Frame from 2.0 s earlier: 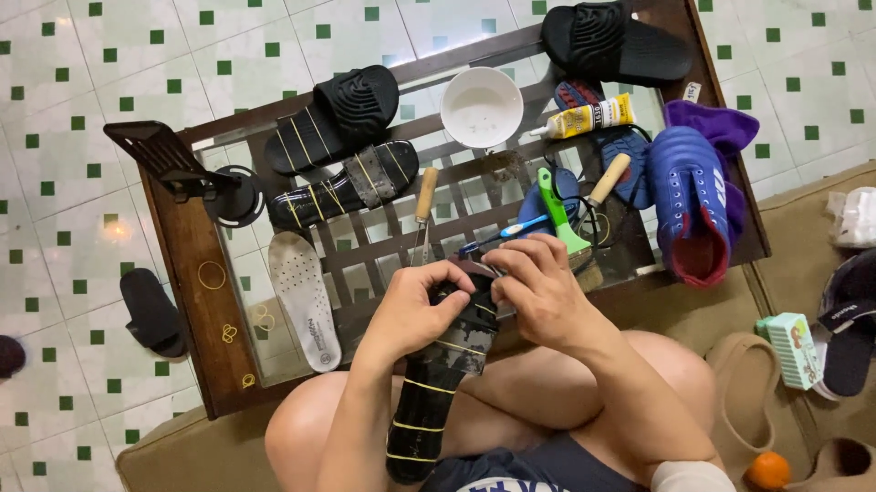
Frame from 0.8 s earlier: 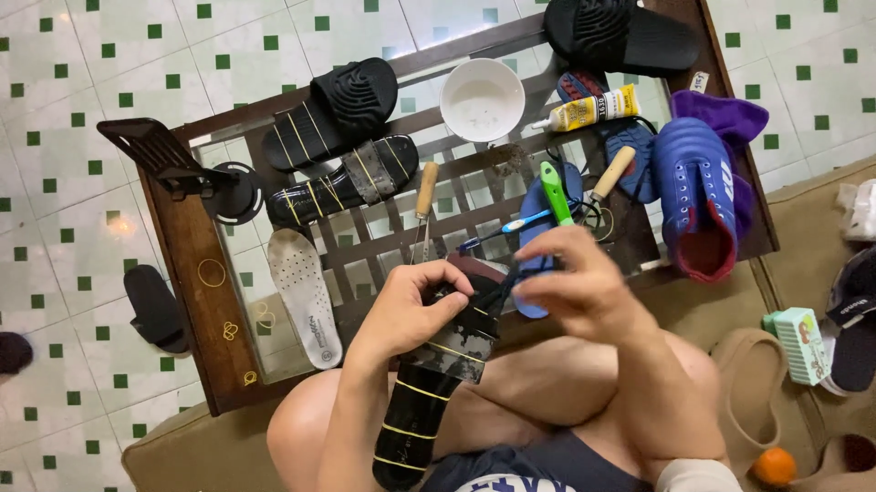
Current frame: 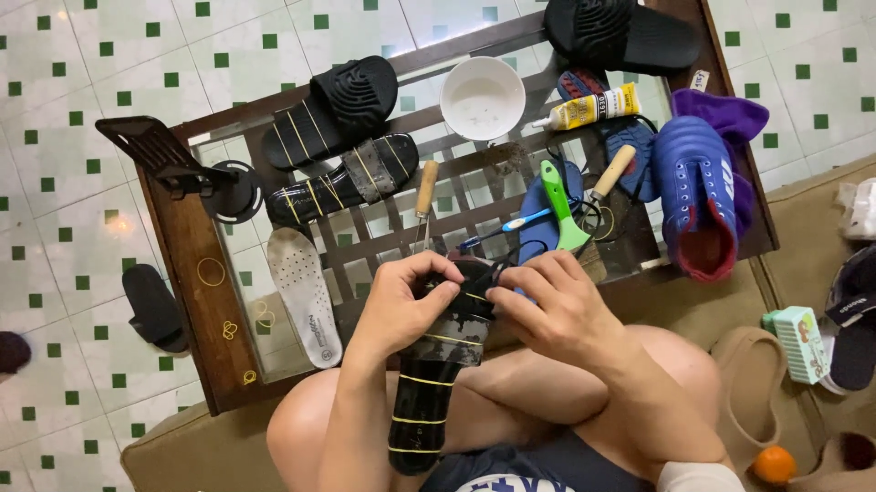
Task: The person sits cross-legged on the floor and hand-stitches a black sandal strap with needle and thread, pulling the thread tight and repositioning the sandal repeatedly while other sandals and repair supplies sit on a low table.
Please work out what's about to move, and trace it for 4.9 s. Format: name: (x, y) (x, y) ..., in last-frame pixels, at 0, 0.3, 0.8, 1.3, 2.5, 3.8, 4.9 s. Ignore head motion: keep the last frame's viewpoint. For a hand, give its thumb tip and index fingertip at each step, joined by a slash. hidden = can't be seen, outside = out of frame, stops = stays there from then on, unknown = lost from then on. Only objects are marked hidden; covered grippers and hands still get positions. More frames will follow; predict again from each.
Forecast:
black sandal with camouflage strap and yellow rubber bands: (438, 366) (436, 352) (430, 330) (442, 354) (440, 362) (439, 368) (445, 362)
black shoelace: (512, 257) (498, 254) (515, 368) (488, 253) (529, 250) (579, 217) (594, 214)
left hand: (450, 288)/(459, 284) (440, 277)/(446, 271) (421, 267)/(421, 258) (460, 290)/(467, 287) (459, 297)/(468, 293) (459, 299)/(469, 296) (451, 291)/(472, 291)
right hand: (494, 299)/(494, 291) (523, 269)/(509, 275) (635, 431)/(591, 418) (522, 277)/(497, 289) (584, 225)/(581, 231) (513, 294)/(502, 301) (511, 277)/(493, 241)

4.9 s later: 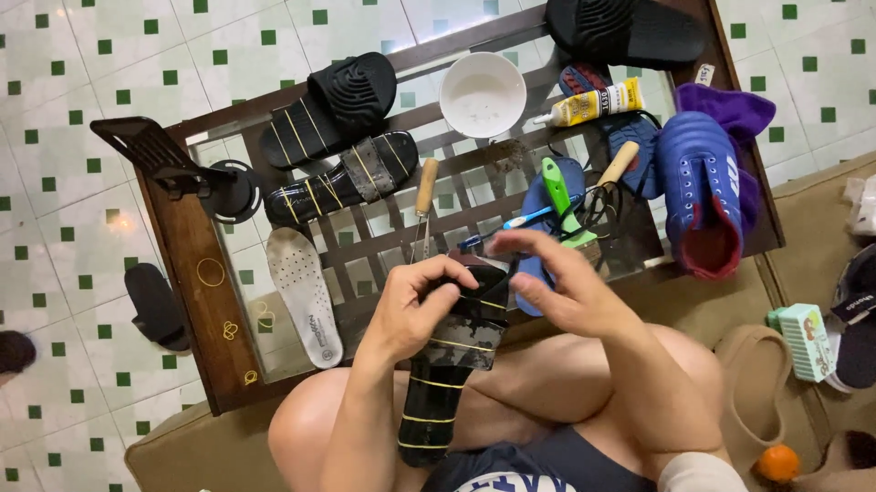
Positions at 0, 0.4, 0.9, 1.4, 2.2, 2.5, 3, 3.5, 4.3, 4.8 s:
black sandal with camouflage strap and yellow rubber bands: (446, 364) (448, 365) (463, 358) (465, 359) (477, 346) (483, 344) (485, 337) (492, 332) (502, 339) (505, 334)
left hand: (453, 291)/(474, 292) (439, 290)/(477, 283) (444, 292)/(481, 277) (447, 291)/(478, 277) (450, 292)/(477, 274) (446, 287)/(473, 266) (451, 276)/(478, 263) (455, 294)/(487, 265) (473, 297)/(503, 270) (472, 294)/(505, 264)
right hand: (514, 277)/(495, 240) (504, 292)/(511, 285) (511, 273)/(518, 273) (519, 274)/(516, 276) (509, 308)/(511, 309) (501, 312)/(503, 310) (535, 308)/(529, 306) (505, 275)/(501, 268) (495, 284)/(494, 278) (524, 279)/(518, 249)

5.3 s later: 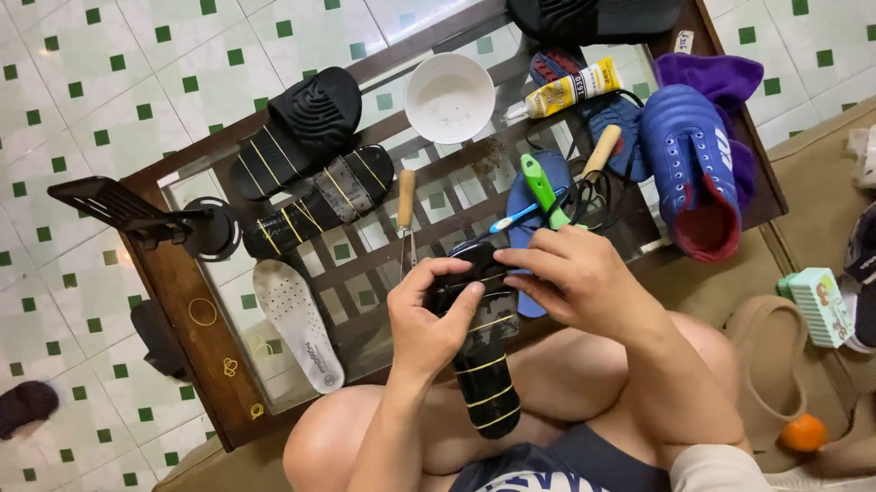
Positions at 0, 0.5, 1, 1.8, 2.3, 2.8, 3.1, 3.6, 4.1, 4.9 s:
black sandal with camouflage strap and yellow rubber bands: (479, 342) (478, 330) (483, 329) (485, 322) (484, 320) (483, 322) (483, 322) (485, 330) (484, 328) (478, 336)
left hand: (481, 287)/(473, 271) (467, 281)/(462, 284) (462, 283)/(455, 289) (462, 284)/(458, 292) (455, 279)/(451, 288) (466, 277)/(451, 287) (476, 284)/(463, 291) (484, 293)/(477, 282) (479, 296)/(494, 291) (487, 297)/(491, 300)
right hand: (509, 272)/(500, 257) (504, 288)/(499, 305) (499, 301)/(496, 299) (488, 293)/(486, 278) (489, 297)/(481, 291) (517, 301)/(496, 286) (509, 281)/(499, 285) (499, 283)/(504, 281) (501, 288)/(502, 283) (500, 297)/(505, 294)

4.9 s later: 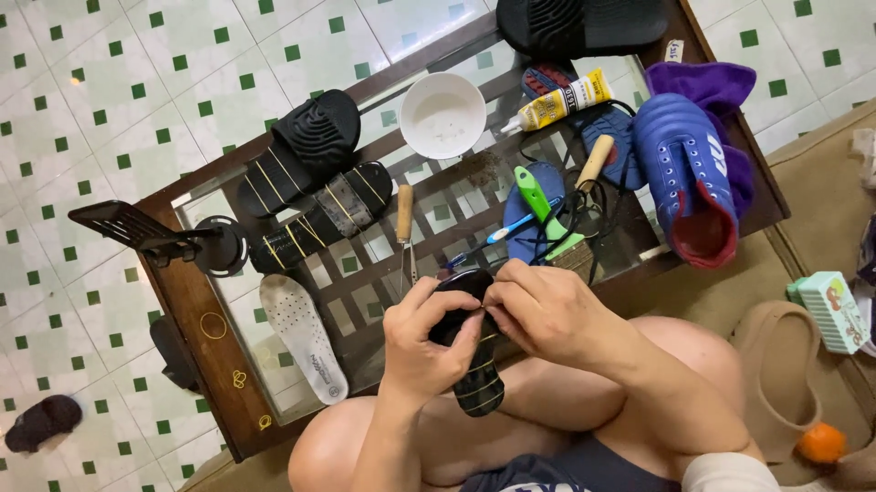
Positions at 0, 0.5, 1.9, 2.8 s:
black sandal with camouflage strap and yellow rubber bands: (469, 342) (486, 331) (472, 328) (476, 315)
left hand: (478, 304)/(481, 307) (486, 297)/(488, 303) (471, 314)/(475, 307) (471, 304)/(486, 326)

